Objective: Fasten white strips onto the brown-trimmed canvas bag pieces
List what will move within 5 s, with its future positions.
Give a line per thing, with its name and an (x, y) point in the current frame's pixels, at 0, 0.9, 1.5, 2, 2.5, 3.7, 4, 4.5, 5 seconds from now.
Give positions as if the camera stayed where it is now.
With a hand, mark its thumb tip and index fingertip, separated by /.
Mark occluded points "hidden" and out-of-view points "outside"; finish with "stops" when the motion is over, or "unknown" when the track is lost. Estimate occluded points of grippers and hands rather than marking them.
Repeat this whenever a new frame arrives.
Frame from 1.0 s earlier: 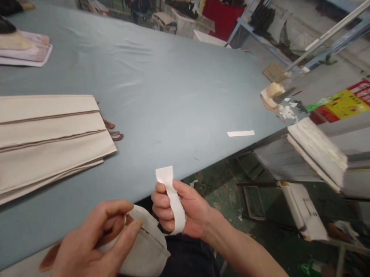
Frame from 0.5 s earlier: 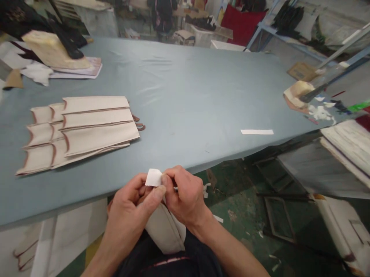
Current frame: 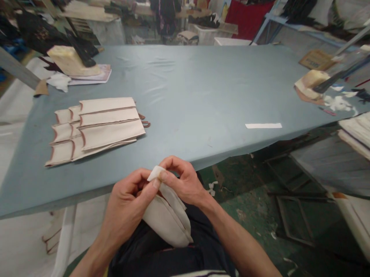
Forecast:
brown-trimmed canvas bag pieces: (165, 215) (135, 230) (142, 218) (144, 220) (145, 218) (144, 217) (145, 219) (142, 224) (121, 241)
white fabric strip: (156, 174) (127, 206) (142, 207) (146, 206) (147, 204) (148, 200) (147, 202) (143, 212) (134, 242)
left hand: (162, 178)/(156, 188) (113, 207)/(113, 224) (137, 198)/(141, 215) (141, 200)/(142, 217) (142, 196)/(146, 210) (144, 199)/(143, 208) (146, 203)/(143, 207) (136, 207)/(139, 212) (124, 220)/(123, 223)
right hand: (154, 173)/(159, 175) (128, 205)/(138, 211) (139, 203)/(151, 210) (144, 202)/(156, 210) (144, 198)/(155, 206) (145, 194)/(153, 203) (144, 195)/(152, 205) (138, 205)/(148, 208) (132, 214)/(134, 218)

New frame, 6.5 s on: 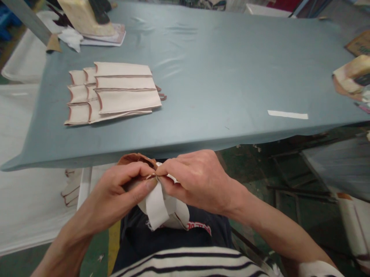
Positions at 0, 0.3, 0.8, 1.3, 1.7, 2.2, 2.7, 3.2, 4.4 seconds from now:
brown-trimmed canvas bag pieces: (169, 204) (171, 204) (170, 200) (167, 201) (153, 203) (156, 197) (154, 196) (160, 196) (155, 201)
white fabric strip: (156, 205) (154, 204) (151, 198) (159, 201) (160, 208) (167, 203) (166, 200) (156, 198) (166, 204)
left hand: (158, 178)/(156, 190) (161, 178)/(151, 190) (155, 173)/(147, 184) (150, 174)/(151, 178) (143, 180)/(140, 183) (142, 185)/(155, 182) unknown
right hand: (162, 171)/(162, 181) (166, 171)/(162, 178) (162, 170)/(161, 174) (154, 177)/(141, 164) (150, 186)/(152, 186) (143, 194)/(156, 182) (153, 182)/(157, 181) (152, 175)/(151, 177) (142, 197)/(156, 182)

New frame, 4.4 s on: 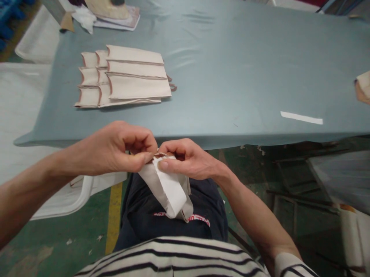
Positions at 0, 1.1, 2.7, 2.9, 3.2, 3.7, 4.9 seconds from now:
white fabric strip: (172, 189) (172, 188) (166, 192) (164, 191) (166, 187) (160, 187) (168, 188)
right hand: (150, 178)/(163, 167) (151, 170)/(164, 166) (154, 165)/(159, 168) (154, 165)/(159, 168) (154, 161)/(161, 164) (153, 160)/(162, 163) (152, 163)/(165, 164)

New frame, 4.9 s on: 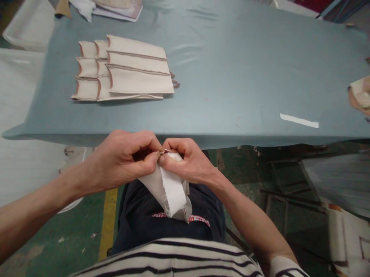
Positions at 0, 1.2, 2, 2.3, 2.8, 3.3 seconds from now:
brown-trimmed canvas bag pieces: (161, 185) (174, 185) (174, 195) (165, 194) (168, 187) (165, 205)
white fabric strip: (173, 187) (186, 199) (187, 201) (178, 200) (179, 190) (158, 229)
left hand: (152, 156)/(153, 162) (178, 159)/(160, 179) (177, 173)/(160, 189) (156, 155)/(157, 188) (161, 160)/(145, 183) (148, 180)/(123, 202)
right hand: (157, 161)/(170, 163) (188, 168)/(190, 170) (174, 173)/(187, 179) (173, 177)/(182, 181) (177, 160)/(185, 170) (147, 176)/(169, 185)

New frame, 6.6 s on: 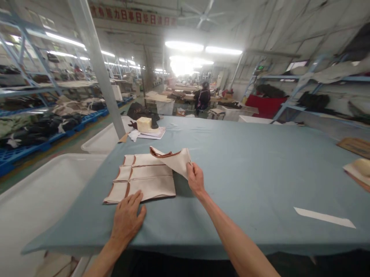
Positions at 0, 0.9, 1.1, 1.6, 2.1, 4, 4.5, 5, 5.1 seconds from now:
white fabric strip: (324, 217) (324, 217) (324, 217) (324, 217) (324, 217) (324, 217) (334, 214) (245, 217) (230, 229)
left hand: (142, 204)/(144, 194) outside outside outside outside unknown

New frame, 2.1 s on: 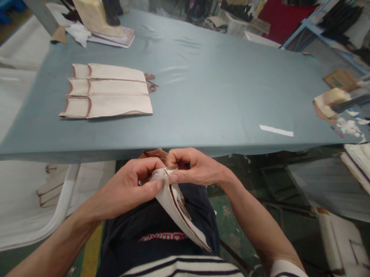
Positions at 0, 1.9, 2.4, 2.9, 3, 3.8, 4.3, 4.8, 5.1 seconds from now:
brown-trimmed canvas bag pieces: (176, 204) hidden hidden hidden (197, 177) (175, 194) (171, 194) (177, 192) (183, 196)
white fabric strip: (276, 131) (276, 131) (282, 126) (215, 126) (199, 131) (168, 148) (166, 166) (185, 145) (199, 136)
right hand: (161, 184)/(175, 173) (211, 149)/(215, 152) (265, 120)/(268, 119) (223, 120)/(214, 131) (212, 124)/(203, 138) (166, 149)/(163, 153) (169, 166)/(161, 174) (182, 143)/(181, 143) (205, 114)/(202, 126)

